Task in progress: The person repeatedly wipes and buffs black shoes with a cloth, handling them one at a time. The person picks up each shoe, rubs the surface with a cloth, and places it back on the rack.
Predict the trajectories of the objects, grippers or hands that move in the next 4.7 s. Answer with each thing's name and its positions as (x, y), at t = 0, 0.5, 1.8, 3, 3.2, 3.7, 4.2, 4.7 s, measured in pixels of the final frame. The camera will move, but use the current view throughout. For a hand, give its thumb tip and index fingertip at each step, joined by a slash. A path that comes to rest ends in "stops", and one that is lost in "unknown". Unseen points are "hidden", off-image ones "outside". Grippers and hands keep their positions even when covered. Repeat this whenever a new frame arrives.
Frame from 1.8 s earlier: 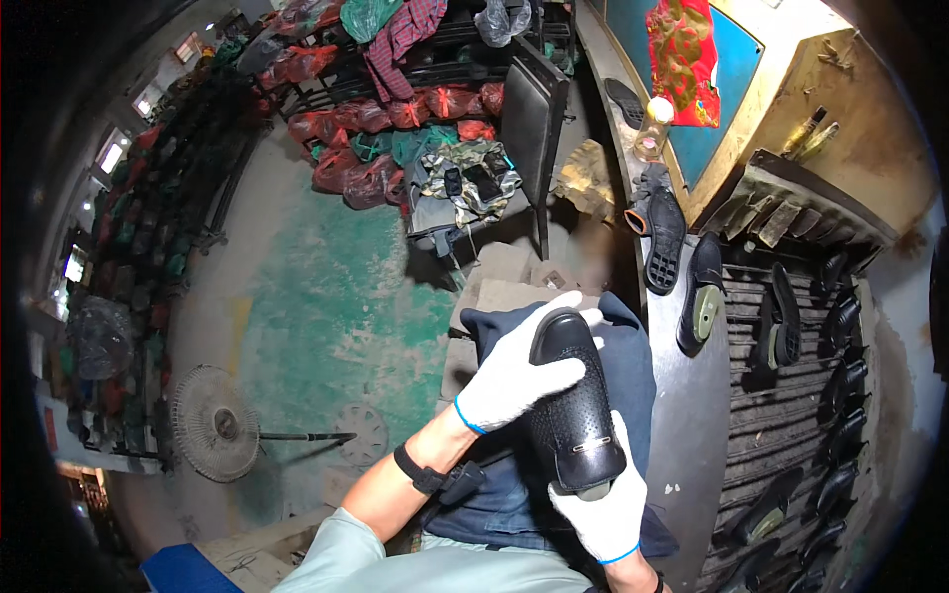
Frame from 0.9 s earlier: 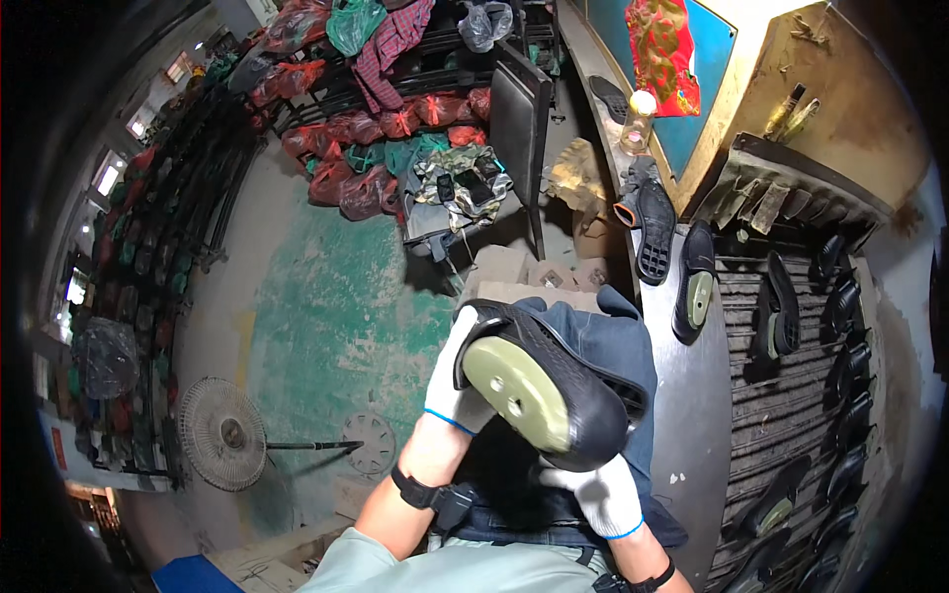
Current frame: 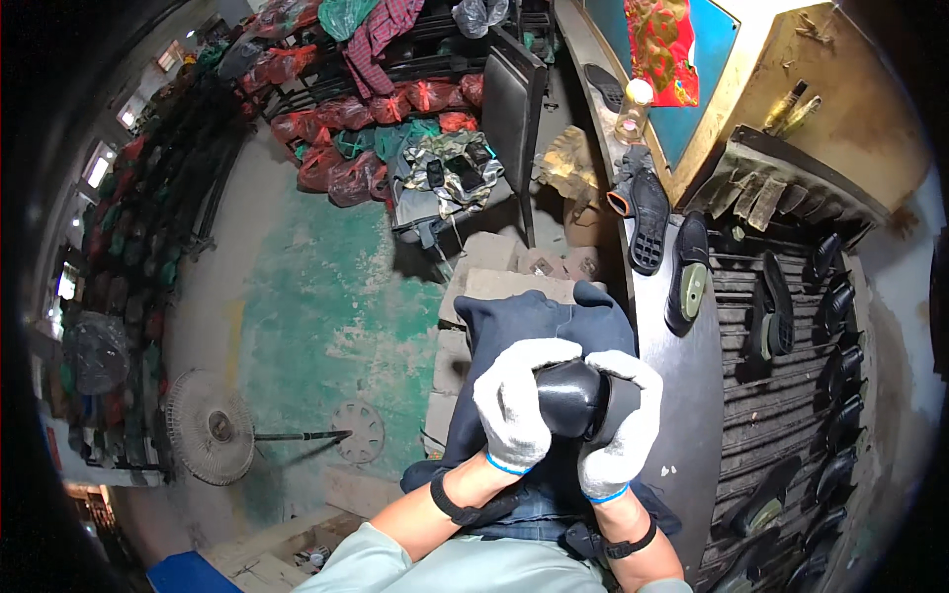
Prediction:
black loafer on green last: (566, 397) (588, 410) (545, 421) (595, 456) (594, 452) (590, 445) (586, 399) (587, 375)
black rubber sole: (618, 408) (628, 408) (573, 430) (567, 470) (564, 466) (560, 462) (546, 408) hidden
left hand: (534, 365)/(566, 353) (567, 389)/(583, 364) (549, 480)/(513, 420) (560, 409)/(584, 390) (581, 442)/(579, 428) (582, 387)/(593, 373) (538, 369)/(556, 348) (575, 400)/(574, 358)
right hand: (633, 413)/(613, 364) (638, 417)/(613, 370) (604, 390)/(589, 345) (630, 449)/(557, 434) (634, 444)/(557, 433) (612, 449)/(564, 435) (581, 462)/(583, 423) (555, 451)/(622, 383)

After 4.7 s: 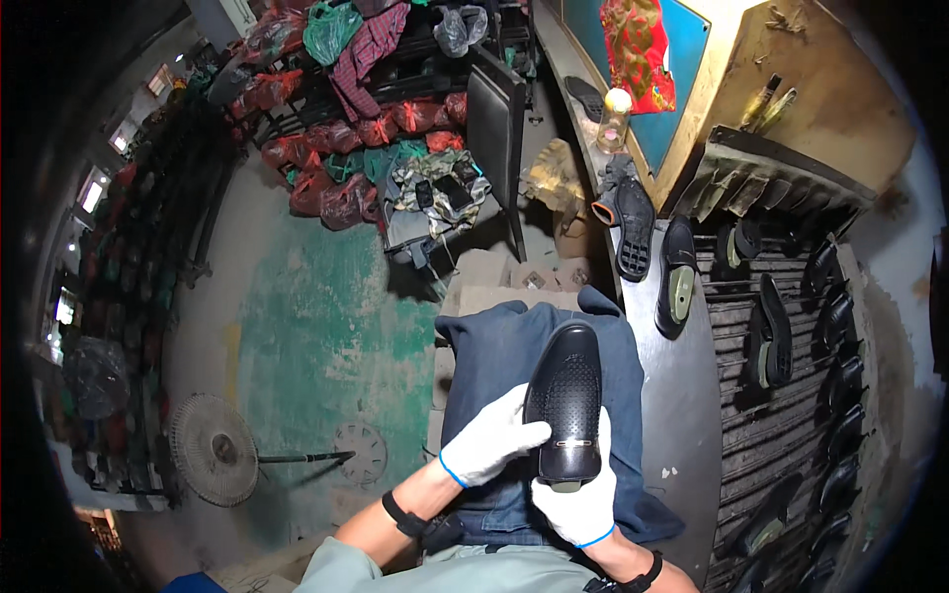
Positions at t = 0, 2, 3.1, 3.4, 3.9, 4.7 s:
black loafer on green last: (761, 348) (774, 343) (590, 399) (587, 398) (580, 392) (546, 378)
black rubber sole: (777, 326) (571, 420) (551, 376) (549, 380) (546, 388) (605, 365)
left hand: (553, 430)/(556, 385) (582, 394)/(589, 359) (547, 322)/(590, 298) (546, 326)/(590, 299) (582, 363)/(585, 300) (487, 314)/(508, 309)
right hand: (537, 478)/(605, 410) (760, 374)/(783, 363) (573, 489)/(626, 411) (571, 484)/(624, 409) (568, 479)/(620, 405) (613, 442)/(588, 420)

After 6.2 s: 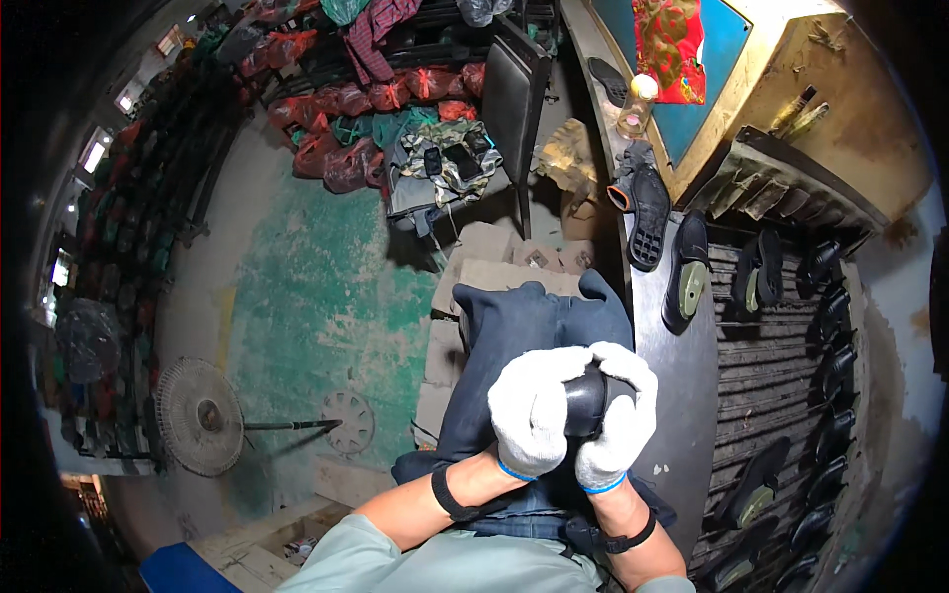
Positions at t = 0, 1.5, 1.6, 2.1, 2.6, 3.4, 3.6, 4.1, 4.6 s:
black loafer on green last: (581, 403) (544, 431) (545, 432) (569, 404) (619, 384) (594, 427) (588, 401) (580, 384) (585, 383)
black rubber sole: (618, 394) (579, 445) (579, 446) (600, 429) (584, 393) (561, 457) (557, 447) (571, 444) (552, 404)
left hand: (563, 387)/(577, 362) (548, 475)/(520, 421) (548, 475)/(520, 420) (564, 475)/(520, 404) (560, 426)/(568, 364) (566, 369)/(575, 324) (548, 348)/(562, 330) (548, 336)/(589, 336) (555, 380)/(568, 350)
right hand: (621, 401)/(604, 360) (590, 400)/(587, 390) (594, 403)/(590, 396) (598, 379)/(617, 341) (619, 438)/(600, 397) (612, 431)/(577, 414) (617, 406)/(596, 380) (552, 462)/(611, 366) (568, 464)/(613, 388)

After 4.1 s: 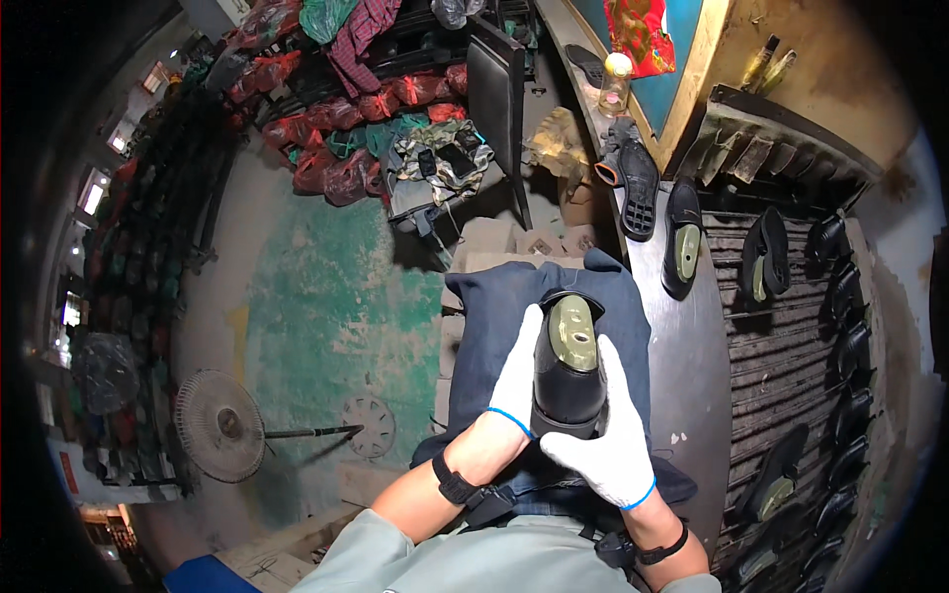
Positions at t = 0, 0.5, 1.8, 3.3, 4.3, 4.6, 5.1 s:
black loafer on green last: (569, 363) (576, 362) (659, 362) hidden hidden hidden hidden
black rubber sole: (564, 425) (544, 386) hidden hidden hidden hidden hidden
black loafer on green last: (756, 267) (756, 267) (756, 267) (771, 278) (593, 356) (590, 351) (584, 346)
black rubber sole: (776, 251) (776, 251) (776, 251) (552, 384) (547, 348) (546, 349) (548, 361)
left hand: (535, 317)/(579, 315) (544, 360)/(559, 331) (623, 315)/(618, 278) (582, 324)/(584, 288) (544, 259)/(586, 244) (544, 266)/(586, 246) (581, 307)/(589, 245)
right hand: (539, 443)/(600, 342) (560, 446)/(608, 368) (631, 438)/(668, 394) (760, 295)/(773, 293) (581, 449)/(627, 362) (580, 445)/(625, 363) (571, 435)/(621, 356)

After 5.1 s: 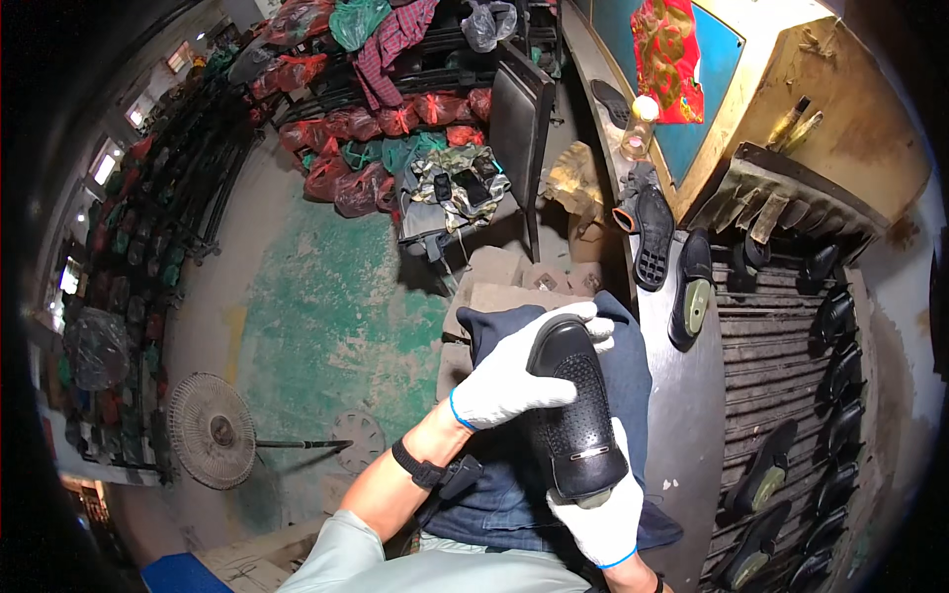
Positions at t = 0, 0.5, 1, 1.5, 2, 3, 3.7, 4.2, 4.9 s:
black loafer on green last: (574, 411) (554, 393) (548, 399) (536, 405) (529, 405) (586, 426) (549, 455) (544, 449) (570, 397)
black rubber sole: (535, 408) (520, 405) (512, 402) (500, 408) (626, 419) (629, 421) (592, 455) (583, 460) (578, 475)
left hand: (576, 384)/(593, 309) (560, 362)/(554, 299) (553, 358)/(554, 327) (496, 323)/(514, 319) (507, 384)/(556, 381) (562, 401)/(583, 387) (568, 469)/(554, 444) (557, 480)/(546, 442) (575, 504)/(548, 430)
right hand: (549, 496)/(610, 423) (535, 481)/(595, 413) (531, 484)/(587, 416) (593, 465)/(574, 436) (642, 466)/(676, 375) (632, 430)/(612, 388) (606, 483)/(596, 451) (619, 456)/(604, 430) (580, 461)/(614, 395)

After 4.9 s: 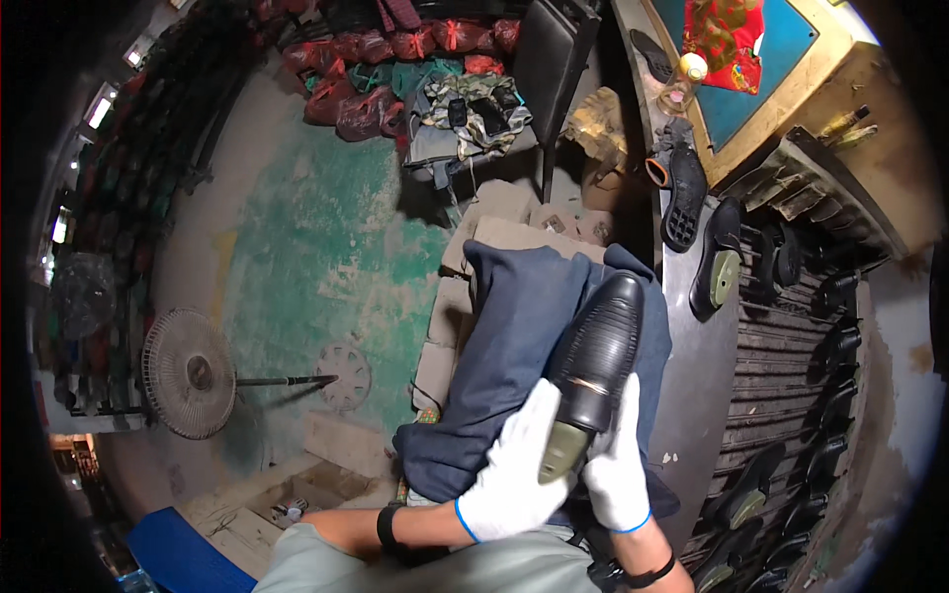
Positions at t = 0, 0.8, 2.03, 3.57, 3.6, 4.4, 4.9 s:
black loafer on green last: (593, 371) (609, 460) (571, 398) hidden hidden hidden hidden
black rubber sole: (580, 447) (575, 468) hidden hidden hidden hidden hidden
black loafer on green last: (771, 264) (771, 264) (771, 264) (771, 264) (771, 264) (786, 336) (660, 380)
black rubber sole: (789, 255) (789, 255) (789, 255) (700, 281) (682, 309) (608, 379) (601, 329)
left hand: (573, 483)/(555, 399) (592, 395)/(605, 386) (588, 371)/(596, 310) (642, 313)/(631, 291) (648, 308)/(644, 284) (609, 315)/(626, 289) (605, 277)/(638, 252)
right hand: (588, 440)/(629, 367) (645, 451)/(576, 407) (530, 461)/(578, 400) (731, 342)/(753, 327) (716, 358)/(743, 338) (785, 376)/(761, 342) (606, 467)/(682, 385)

